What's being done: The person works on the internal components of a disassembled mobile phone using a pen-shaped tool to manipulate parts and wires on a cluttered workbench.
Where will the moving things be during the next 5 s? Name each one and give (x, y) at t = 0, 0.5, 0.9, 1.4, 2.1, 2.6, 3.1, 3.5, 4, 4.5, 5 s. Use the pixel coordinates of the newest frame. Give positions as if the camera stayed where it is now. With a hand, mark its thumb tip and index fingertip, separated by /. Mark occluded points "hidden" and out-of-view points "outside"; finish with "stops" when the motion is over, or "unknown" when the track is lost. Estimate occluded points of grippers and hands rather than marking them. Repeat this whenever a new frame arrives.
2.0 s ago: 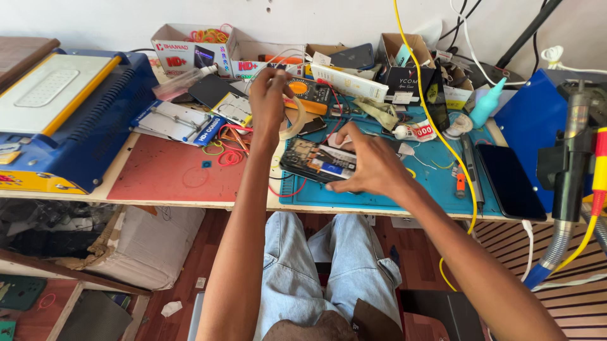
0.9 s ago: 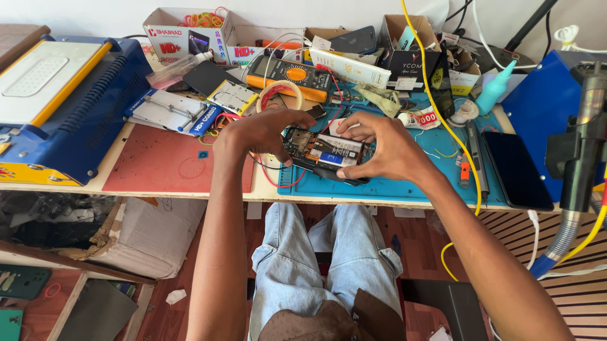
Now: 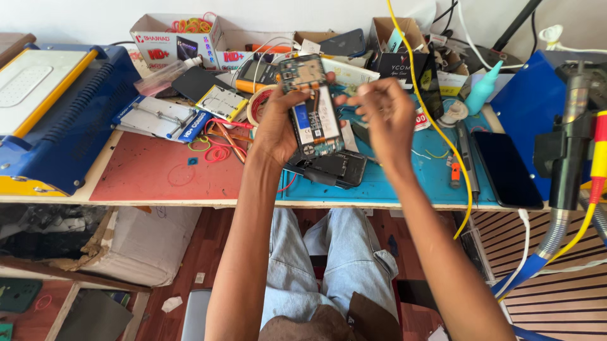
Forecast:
opened phone with exposed battery: (311, 106) (331, 112) (333, 116) (334, 118) (327, 119) (294, 95) (257, 96) (251, 96) (254, 96) (289, 98) (296, 102)
small black speaker cover piece: hidden hidden hidden hidden hidden hidden (298, 155) (298, 148) (320, 123) (327, 109) (326, 108)
left hand: (306, 92)/(318, 73) (334, 105)/(336, 86) (336, 111)/(340, 90) (340, 119)/(341, 90) (296, 78)/(336, 82) (260, 81)/(297, 63) (215, 91)/(244, 64) (212, 91)/(240, 63) (205, 99)/(243, 63) (319, 105)/(313, 81) (303, 104)/(313, 89)
right hand: (360, 87)/(361, 92) (354, 87)/(359, 87) (359, 90)/(364, 88) (359, 94)/(366, 91) (359, 93)/(352, 90) (361, 119)/(357, 109) (317, 166)/(301, 149) (309, 149)/(300, 141) (332, 120)/(322, 114) (337, 114)/(332, 103) (338, 124)/(338, 110)

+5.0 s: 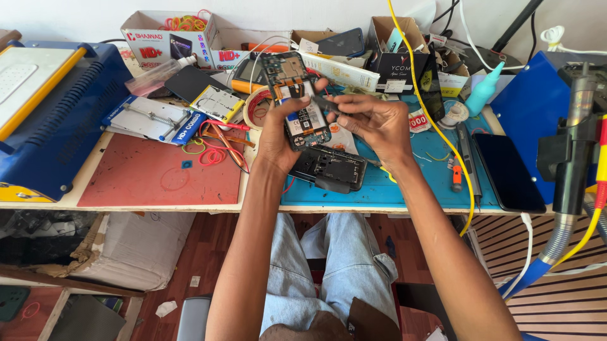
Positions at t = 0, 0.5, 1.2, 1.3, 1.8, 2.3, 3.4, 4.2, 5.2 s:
opened phone with exposed battery: (297, 100) (311, 108) (309, 110) (309, 110) (315, 97) (309, 88) (285, 77) (248, 90) (211, 96)
small black speaker cover piece: (328, 106) (327, 121) (313, 146) (313, 145) (328, 125) (333, 119) (309, 108) (281, 114) (258, 110)
grey pen-shaped electric screwdriver: (469, 161) (469, 161) (469, 161) (469, 161) (469, 161) (469, 161) (462, 124) (336, 142) (303, 111)
black motherboard cover with flap: (337, 173) (337, 173) (337, 173) (337, 173) (337, 173) (337, 173) (337, 173) (331, 174) (298, 149)
left hand: (304, 102)/(315, 87) (285, 85)/(323, 85) (283, 83)/(321, 90) (308, 93)/(324, 95) (320, 121)/(320, 91) (326, 119)/(321, 81) (301, 106)/(291, 67) (272, 107)/(252, 85) (250, 110)/(209, 86)
right hand: (341, 122)/(341, 108) (342, 129)/(344, 120) (323, 158)/(318, 145) (323, 158)/(319, 144) (349, 128)/(334, 120) (345, 122)/(349, 108) (466, 142)/(474, 132) (341, 182)/(345, 155) (296, 138)/(302, 130)

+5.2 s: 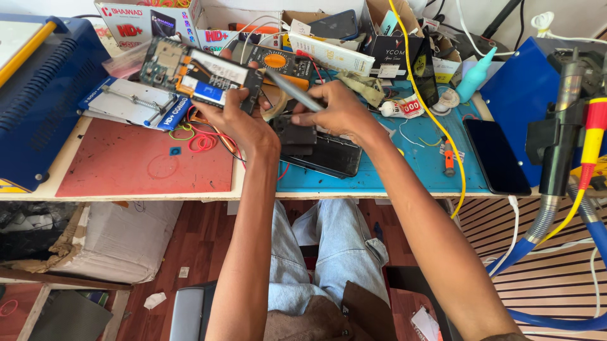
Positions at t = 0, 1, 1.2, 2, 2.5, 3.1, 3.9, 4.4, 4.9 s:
opened phone with exposed battery: (201, 76) (245, 63) (245, 62) (283, 60) (328, 73) (332, 68) (321, 73) (311, 68) (312, 63)
small black speaker cover piece: (251, 93) (281, 99) (280, 100) (303, 101) (336, 120) (335, 119) (332, 113) stops
grey pen-shaped electric screwdriver: (299, 95) (325, 120) (325, 122) (363, 85) (364, 97) (356, 113) (358, 115) (411, 64) (426, 99)
black motherboard cover with flap: (297, 134) (302, 141) (303, 144) (310, 145) stops
left hand: (243, 93)/(198, 65) (267, 93)/(249, 59) (268, 96)/(246, 55) (294, 96)/(291, 54) (324, 122)/(326, 65) (324, 125)/(328, 66) (332, 126)/(326, 72) (338, 125)/(315, 67) (339, 128)/(311, 62)
right hand: (291, 124)/(297, 115) (335, 148)/(332, 139) (336, 155)/(333, 147) (362, 109)/(366, 114) (351, 113)/(358, 111) (343, 128)/(347, 121) (343, 130)/(344, 117) (384, 104)/(383, 74) (382, 111)/(396, 98)

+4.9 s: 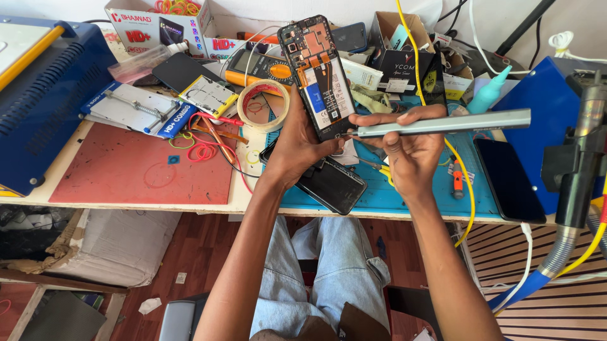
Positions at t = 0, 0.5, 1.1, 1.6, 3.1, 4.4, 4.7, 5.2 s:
opened phone with exposed battery: (319, 78) (320, 79) (320, 78) (319, 78) (317, 76) (286, 64) (236, 74) (231, 73)
small black speaker cover piece: (336, 128) (337, 131) (336, 129) (333, 129) (331, 125) (312, 107) (279, 105) (276, 103)
grey pen-shaped electric screwdriver: (438, 124) (431, 130) (433, 132) (421, 144) (409, 138) (394, 100) (327, 121) (363, 99)
black motherboard cover with flap: (314, 167) (314, 167) (314, 167) (314, 167) (314, 167) (314, 167) (304, 156) (322, 136)
left hand: (345, 146)/(318, 77) (343, 149)/(315, 74) (342, 148)/(314, 74) (342, 145)/(313, 74) (331, 130)/(312, 75) (306, 109)/(296, 70) (266, 109)/(247, 80) (263, 106)/(240, 75)
right hand: (390, 132)/(406, 119) (376, 141)/(392, 125) (377, 142)/(394, 126) (364, 150)/(381, 134) (354, 144)/(368, 131) (365, 122)/(365, 114) (314, 163)/(325, 132) (344, 125)/(345, 122)

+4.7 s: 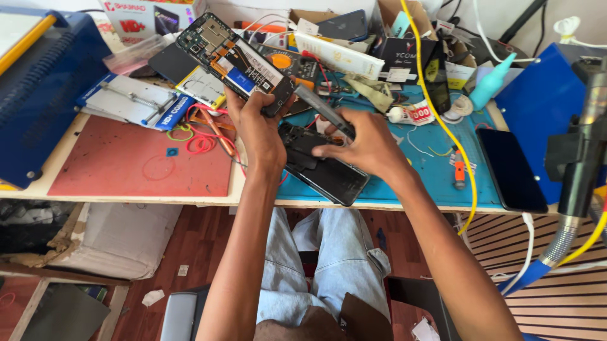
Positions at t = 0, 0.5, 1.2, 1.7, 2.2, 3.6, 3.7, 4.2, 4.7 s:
opened phone with exposed battery: (235, 64) (230, 63) (255, 67) (256, 67) (255, 68) (302, 66) (300, 66) stops
small black speaker cover piece: (280, 97) (276, 94) (284, 111) (285, 113) (284, 114) (311, 119) stops
grey pen-shaped electric screwdriver: (328, 113) (366, 89) (329, 119) (318, 125) (327, 111) (323, 104) (322, 104) (326, 107) (332, 97)
black motherboard cover with flap: (305, 149) (323, 128) hidden hidden hidden (340, 138) stops
left hand: (266, 100)/(247, 70) (263, 97)/(239, 65) (252, 73)/(264, 65) (235, 77)/(266, 66) (229, 80)/(267, 61) (263, 74)/(313, 69) (262, 75)/(314, 70) (259, 75)/(316, 73) (257, 73)/(312, 72)
right hand: (315, 155)/(326, 124) (346, 116)/(346, 113) (334, 151)/(332, 142) (327, 158)/(330, 148) (333, 143)/(343, 144) (325, 115)/(330, 105) stops

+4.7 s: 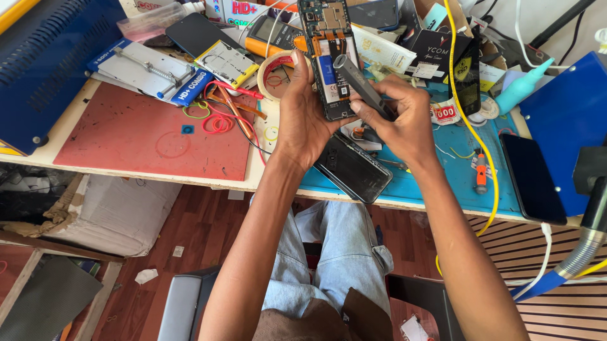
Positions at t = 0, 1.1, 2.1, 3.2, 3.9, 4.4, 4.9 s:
opened phone with exposed battery: (331, 55) (327, 57) (331, 57) (339, 56) (350, 53) (349, 54) (310, 53)
small black speaker cover piece: (340, 110) (343, 108) (346, 111) (343, 110) (353, 108) (353, 110) (326, 105)
grey pen-shaped electric screwdriver: (363, 88) (457, 72) (452, 83) (444, 90) (459, 98) (456, 93) (403, 99)
left hand: (289, 55)/(346, 59) (342, 105)/(333, 58) (344, 110)/(340, 65) (323, 68)/(346, 59) (330, 40)/(363, 45) (330, 42)/(358, 42) (290, 42)/(329, 41)
right hand: (353, 106)/(355, 96) (405, 83)/(420, 68) (391, 92)/(411, 81) (377, 99)/(399, 92) (388, 88)/(416, 83) (386, 84)/(413, 73) (381, 113)/(380, 105)

